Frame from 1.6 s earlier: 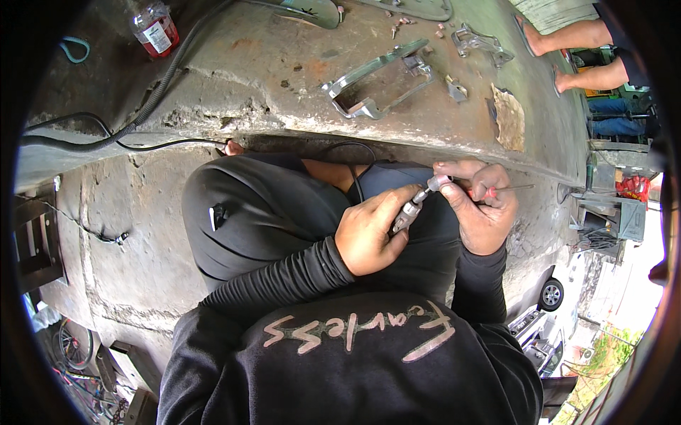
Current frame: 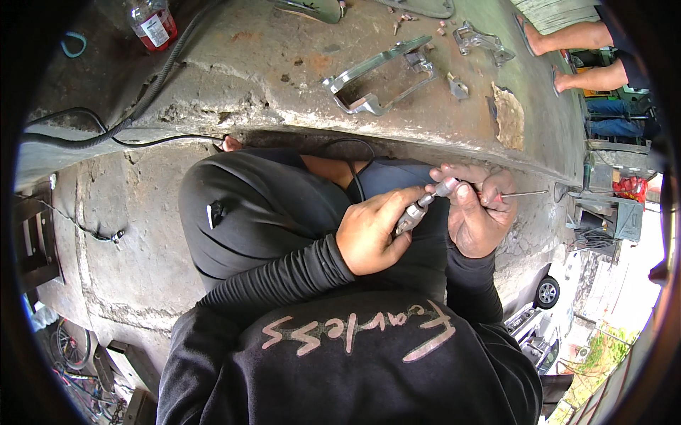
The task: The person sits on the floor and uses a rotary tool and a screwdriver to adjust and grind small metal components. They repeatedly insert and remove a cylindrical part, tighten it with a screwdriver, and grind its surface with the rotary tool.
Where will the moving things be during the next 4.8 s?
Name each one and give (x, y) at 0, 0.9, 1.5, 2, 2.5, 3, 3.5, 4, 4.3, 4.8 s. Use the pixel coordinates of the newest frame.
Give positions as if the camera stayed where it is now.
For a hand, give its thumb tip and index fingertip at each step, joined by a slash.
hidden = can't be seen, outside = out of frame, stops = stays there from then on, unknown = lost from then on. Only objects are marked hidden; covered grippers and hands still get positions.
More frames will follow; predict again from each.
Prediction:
rotary tool with silver head: (410, 218) (407, 208) stops
red-handled screwdriver: (503, 195) (502, 194) (497, 192) (479, 225) (491, 200) (489, 203) (494, 192) (489, 185) (484, 190) (480, 190)
grey drum bit on a metal shank: (439, 190) (437, 178) (433, 173) (435, 173) (436, 175) (434, 173) (434, 175) (433, 176) (430, 175) (425, 175)
small pinkish sanding sleeve: (450, 185) (454, 171) (446, 171) (445, 176) (447, 169) (444, 167) (444, 169) (442, 168) (439, 168) (434, 167)
left hand: (404, 226)/(423, 188) (401, 216)/(416, 181) (400, 215)/(412, 178) (401, 217)/(416, 179) (401, 217)/(417, 179) (400, 216)/(415, 177) (400, 216)/(415, 178) (401, 217)/(412, 179) stops
right hand: (464, 184)/(484, 193) (453, 177)/(477, 193) (445, 182)/(478, 187) (436, 179)/(463, 203) (446, 177)/(471, 191) (443, 174)/(467, 192) (448, 173)/(477, 185) (453, 171)/(475, 180) (453, 173)/(471, 182) (446, 170)/(465, 182)

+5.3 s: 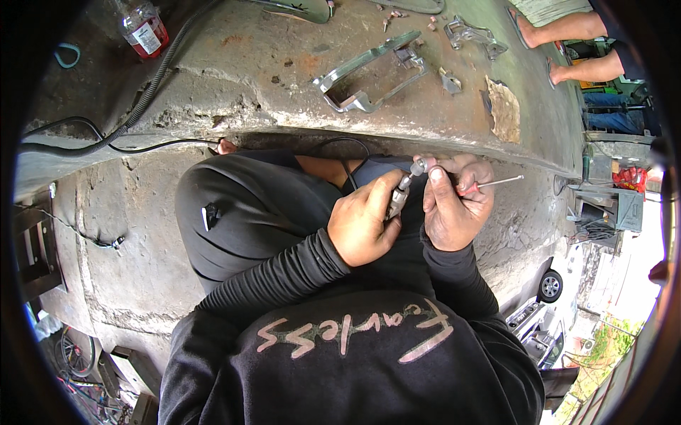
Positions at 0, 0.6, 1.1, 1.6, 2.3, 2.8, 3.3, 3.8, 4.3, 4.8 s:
rotary tool with silver head: (397, 202) (399, 205) (402, 209) (396, 203) (403, 223) (402, 223) (390, 203) (389, 204) (389, 203) (400, 237)
red-handled screwdriver: (478, 187) (468, 220) (478, 198) (474, 156) (445, 112) (433, 100) stops
grey drum bit on a metal shank: (417, 169) (421, 171) (428, 178) (419, 169) (434, 201) (432, 203) (411, 176) (412, 172) (412, 169) (436, 221)
left hand: (394, 213)/(399, 173) (397, 216)/(404, 174) (396, 219)/(408, 178) (393, 213)/(401, 173) (403, 227)/(414, 197) (400, 230)/(414, 196) (393, 217)/(394, 181) (393, 217)/(395, 177) (392, 213)/(393, 174) (400, 253)/(410, 229)
right hand: (435, 170)/(463, 183) (427, 178)/(453, 198) (439, 172)/(459, 187) (444, 153)/(453, 155) (438, 121)/(440, 105) (441, 112)/(448, 100) (409, 196)/(403, 178) (403, 188)/(401, 183) (399, 187)/(396, 183) (417, 243)/(412, 224)

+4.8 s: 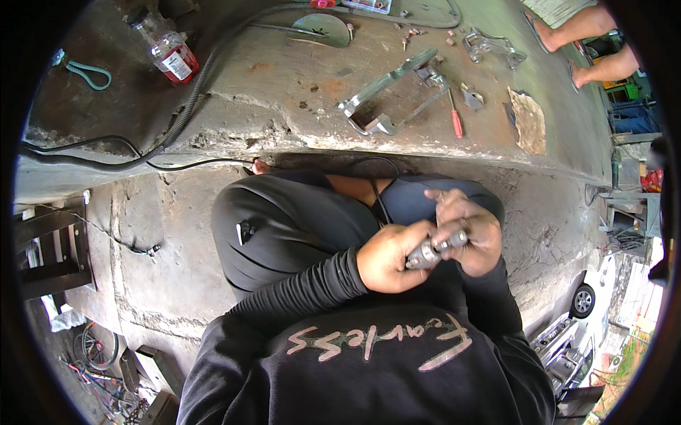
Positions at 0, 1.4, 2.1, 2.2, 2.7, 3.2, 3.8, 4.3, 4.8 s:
rotary tool with silver head: (422, 255) (430, 288) (423, 250) (422, 250) (430, 250) stops
left hand: (424, 270)/(433, 246) (418, 302)/(422, 282) (420, 266)/(437, 240) (422, 265)/(439, 238) (429, 263)/(447, 235) (428, 266)/(452, 240) (432, 264)/(452, 240) (430, 267)/(451, 241) (428, 266)/(442, 239)
right hand: (437, 260)/(433, 242) (460, 285)/(463, 274) (451, 252)/(463, 229) (452, 250)/(460, 229) (462, 253)/(465, 230) (465, 264)/(461, 233) (477, 250)/(470, 235) (463, 256)/(466, 242) (455, 257)/(451, 239)

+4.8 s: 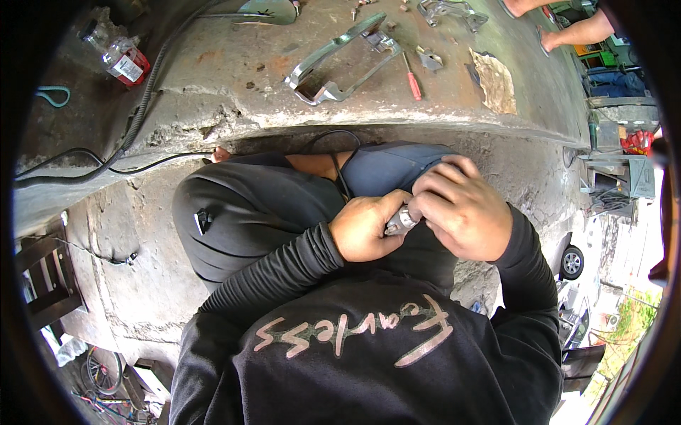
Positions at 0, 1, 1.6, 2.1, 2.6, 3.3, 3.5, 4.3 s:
rotary tool with silver head: (399, 222) (405, 236) (403, 232) (404, 235) (400, 225) (383, 199) stops
grey drum bit on a metal shank: (430, 217) (442, 224) (439, 222) (440, 225) (432, 209) (406, 170) stops
left hand: (400, 236)/(410, 205) (403, 245)/(423, 213) (402, 243)/(420, 215) (405, 244)/(422, 216) (401, 235)/(419, 203) (393, 206)/(396, 175) stops
right hand: (425, 222)/(418, 204) (434, 154)/(424, 138) (360, 150)/(367, 146) (354, 153)/(365, 148) (357, 155)/(362, 152) (382, 117)/(387, 93) (379, 117)/(384, 93) (398, 178)/(400, 167)

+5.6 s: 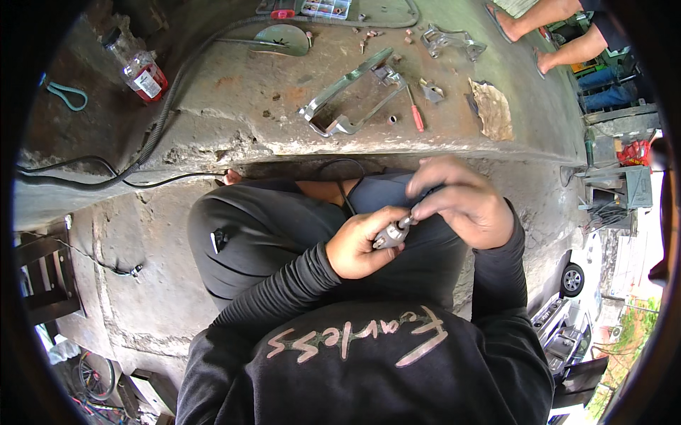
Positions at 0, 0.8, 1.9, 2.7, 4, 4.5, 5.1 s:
rotary tool with silver head: (388, 236) (399, 251) (358, 201) (319, 235) (298, 220) stops
grey drum bit on a metal shank: (413, 219) (424, 233) (468, 147) (405, 158) (425, 172) (419, 200) (401, 191)
small pinkish sanding sleeve: (393, 119) (393, 119) (393, 119) (393, 119) (414, 169) (419, 196) (384, 190)
left hand: (395, 250)/(414, 218) (403, 258)/(421, 232) (372, 204)/(362, 180) (306, 212)/(294, 183) (403, 174)/(401, 161) (411, 210)/(410, 193) (393, 210)/(387, 191)
right hand: (438, 213)/(424, 206) (473, 234)/(466, 139) (466, 156)/(463, 134) (405, 161)/(402, 150) (428, 178)/(428, 164) (418, 207)/(425, 193) (400, 197)/(405, 185)

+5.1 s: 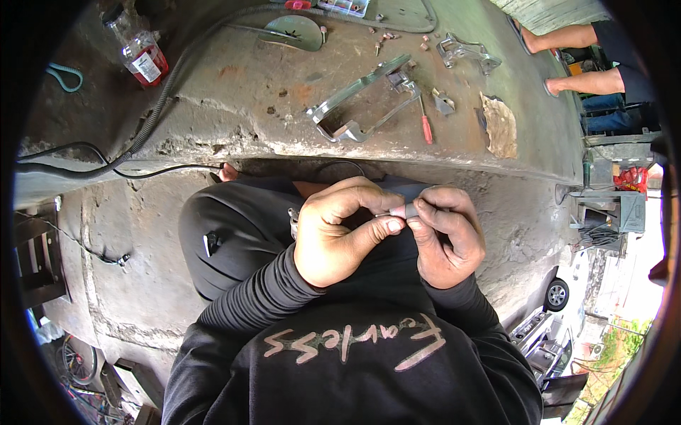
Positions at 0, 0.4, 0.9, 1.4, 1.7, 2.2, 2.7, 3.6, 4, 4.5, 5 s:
grey drum bit on a metal shank: (411, 210) (407, 207) (402, 199) (413, 203) (414, 212) (415, 210) (409, 206) (404, 200) (398, 205) (402, 199) (403, 208)
left hand: (401, 229)/(396, 208) (400, 226)/(392, 207) (399, 219)/(391, 196) (401, 230)/(394, 208) (403, 232)/(396, 214) (402, 229)/(398, 213) (396, 221)/(395, 210) (386, 212)/(388, 203) (384, 209)/(387, 203) (386, 208)/(389, 201) (388, 217)/(388, 207)
right hand: (409, 215)/(416, 205) (396, 227)/(410, 200) (398, 217)/(407, 182) (404, 224)/(421, 189) (419, 223)/(423, 200) (422, 220)/(424, 207) (408, 224)/(415, 200) (398, 218)/(410, 194) (398, 216)/(402, 198) (395, 217)/(413, 191) (397, 220)/(405, 202)

